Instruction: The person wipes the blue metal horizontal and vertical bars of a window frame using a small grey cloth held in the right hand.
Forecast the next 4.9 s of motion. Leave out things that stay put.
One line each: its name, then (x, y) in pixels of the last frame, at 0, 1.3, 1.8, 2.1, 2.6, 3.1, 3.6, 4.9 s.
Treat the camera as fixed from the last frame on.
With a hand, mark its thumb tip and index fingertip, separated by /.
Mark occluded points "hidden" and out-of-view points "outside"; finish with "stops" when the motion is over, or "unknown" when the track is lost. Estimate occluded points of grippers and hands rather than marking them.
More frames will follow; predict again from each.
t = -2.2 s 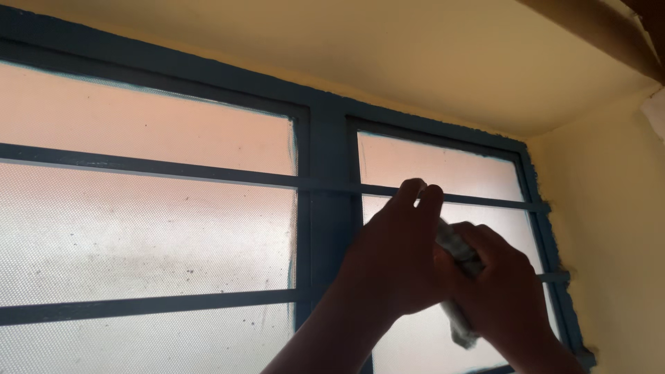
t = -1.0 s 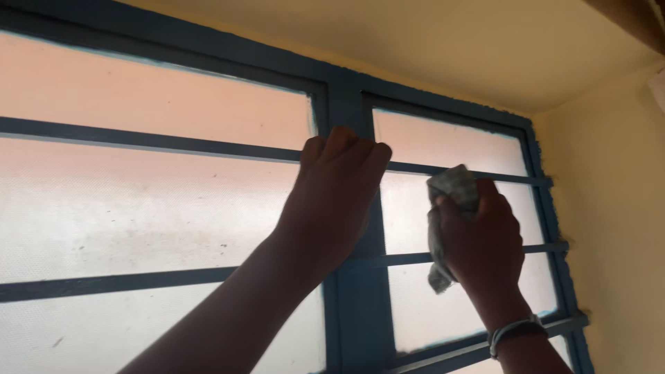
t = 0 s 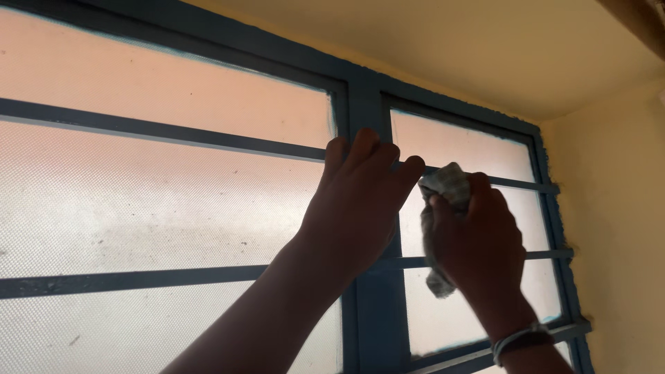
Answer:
small grey cloth: (444, 201) (443, 220) (448, 226) (450, 228) (439, 229) (427, 232) (429, 232) (422, 208)
left hand: (389, 188)/(414, 166) (381, 206)/(404, 163) (375, 201)/(398, 169) (380, 209)/(403, 173) (402, 218)/(410, 181) (391, 203)/(398, 197) (394, 194)/(400, 187) (337, 190)/(367, 162)
right hand: (434, 192)/(458, 184) (429, 220)/(445, 198) (435, 221)/(451, 203) (446, 226)/(459, 214) (425, 226)/(441, 206) (417, 233)/(428, 216) (422, 233)/(423, 222) (415, 205)/(426, 182)

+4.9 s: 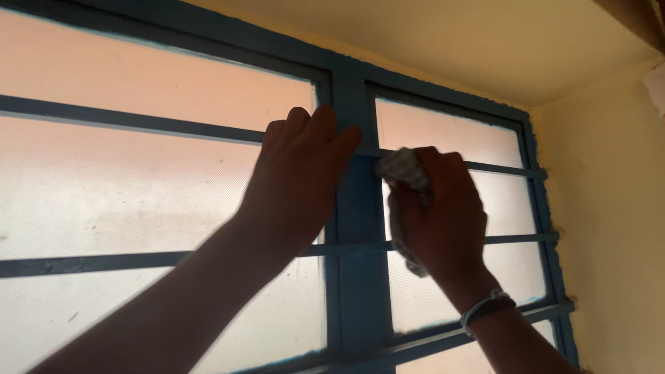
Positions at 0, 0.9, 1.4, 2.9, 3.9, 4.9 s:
small grey cloth: (403, 182) (464, 195) (477, 196) (463, 204) (494, 207) (473, 211)
left hand: (322, 165)/(350, 137) (317, 189)/(326, 136) (314, 184)/(316, 136) (427, 249)/(422, 247) (434, 249)/(430, 248) (417, 261)/(430, 254)
right hand: (397, 179)/(407, 157) (454, 192)/(468, 176) (469, 189)/(488, 179) (456, 201)/(457, 182) (487, 203)/(493, 188) (464, 205)/(472, 189)

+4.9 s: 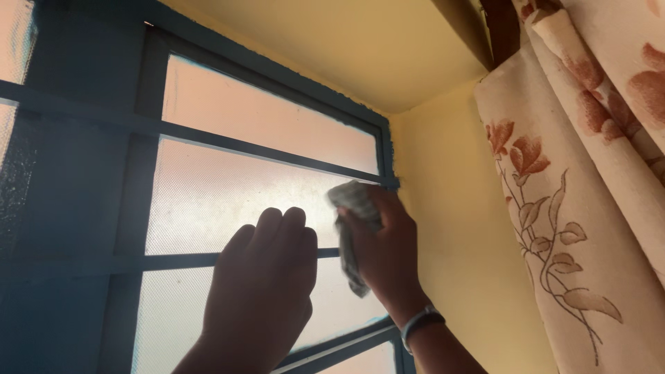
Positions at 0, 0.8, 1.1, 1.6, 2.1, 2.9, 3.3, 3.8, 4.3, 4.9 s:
small grey cloth: (353, 215) (347, 217) (380, 209) (355, 219) (353, 234) (365, 279) (378, 280) (387, 275) (348, 279) (309, 287)
left hand: (287, 269)/(298, 261) (295, 266)/(299, 255) (292, 274)/(297, 263) (294, 267)/(298, 262) (308, 272)/(311, 262) (324, 272)/(312, 268) (318, 264)/(312, 265) (287, 264)/(291, 257) (252, 262)/(245, 269) (250, 266)/(248, 261)
right hand: (344, 209)/(354, 193) (343, 215)/(351, 196) (369, 198)/(381, 187) (348, 215)/(358, 200) (346, 229)/(353, 210) (364, 279)/(372, 257) (376, 283)/(381, 262) (377, 276)/(392, 260) (342, 278)/(349, 262) (310, 285)/(314, 263)

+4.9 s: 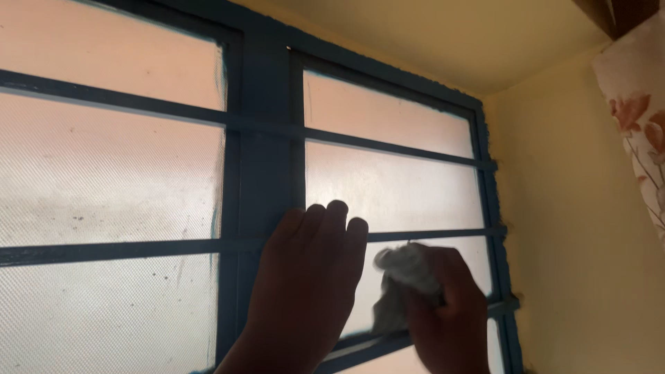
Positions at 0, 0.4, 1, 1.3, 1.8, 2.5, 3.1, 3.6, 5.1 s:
small grey cloth: (405, 277) (381, 282) (426, 267) (428, 266) (412, 253) (457, 274) (454, 281) (486, 277) (454, 252)
left hand: (348, 252)/(348, 246) (338, 246)/(340, 245) (352, 261)/(346, 237) (362, 287)/(369, 227) (371, 306)/(372, 241) (331, 310)/(352, 240) (368, 270)/(349, 251) (376, 270)/(354, 261) (371, 279)/(355, 266)
right hand: (406, 276)/(409, 252) (386, 281)/(391, 253) (416, 258)/(424, 249) (414, 258)/(422, 250) (397, 256)/(409, 232) (452, 264)/(469, 246) (452, 281)/(466, 256) (477, 266)/(489, 246) (477, 258)/(477, 208)

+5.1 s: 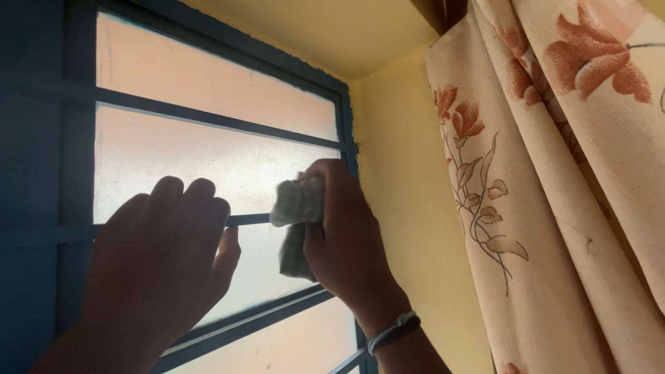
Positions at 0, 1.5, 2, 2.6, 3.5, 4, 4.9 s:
small grey cloth: (298, 213) (244, 197) (208, 201) (200, 250) (263, 257) (320, 250) (304, 257)
left hand: (228, 239)/(211, 228) (113, 246)/(94, 219) (134, 237)/(120, 218) (93, 241)/(119, 208) (106, 232)/(98, 217) (126, 233)/(113, 229) (270, 286)/(281, 266)
right hand: (317, 216)/(314, 177) (238, 193)/(253, 172) (208, 203)/(215, 174) (194, 257)/(196, 226) (244, 254)/(255, 229) (311, 247)/(318, 229) (301, 253)/(302, 234)

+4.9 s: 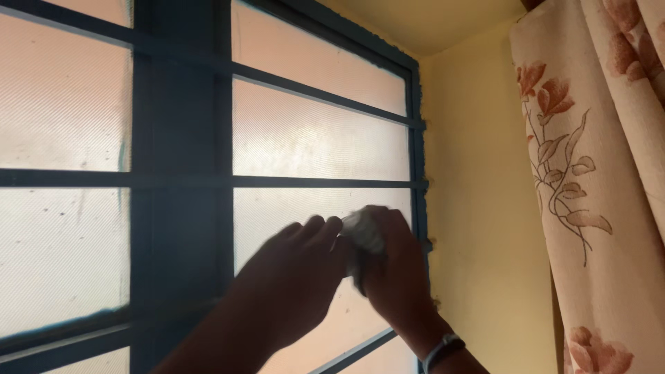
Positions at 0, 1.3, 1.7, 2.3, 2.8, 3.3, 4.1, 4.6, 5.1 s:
small grey cloth: (362, 239) (407, 215) (400, 209) (327, 222) (305, 211) (216, 217) (103, 260) (4, 238) outside
left hand: (329, 266)/(339, 246) (339, 272)/(340, 266) (345, 274)/(346, 268) (302, 217)/(298, 204) (162, 193)/(133, 187) (103, 197)/(104, 182) outside outside outside
right hand: (359, 235)/(361, 215) (398, 212)/(406, 198) (384, 204)/(398, 194) (325, 220)/(333, 202) (291, 205)/(303, 188) (225, 217)/(230, 183) (89, 265)/(123, 206) outside/(9, 180) outside

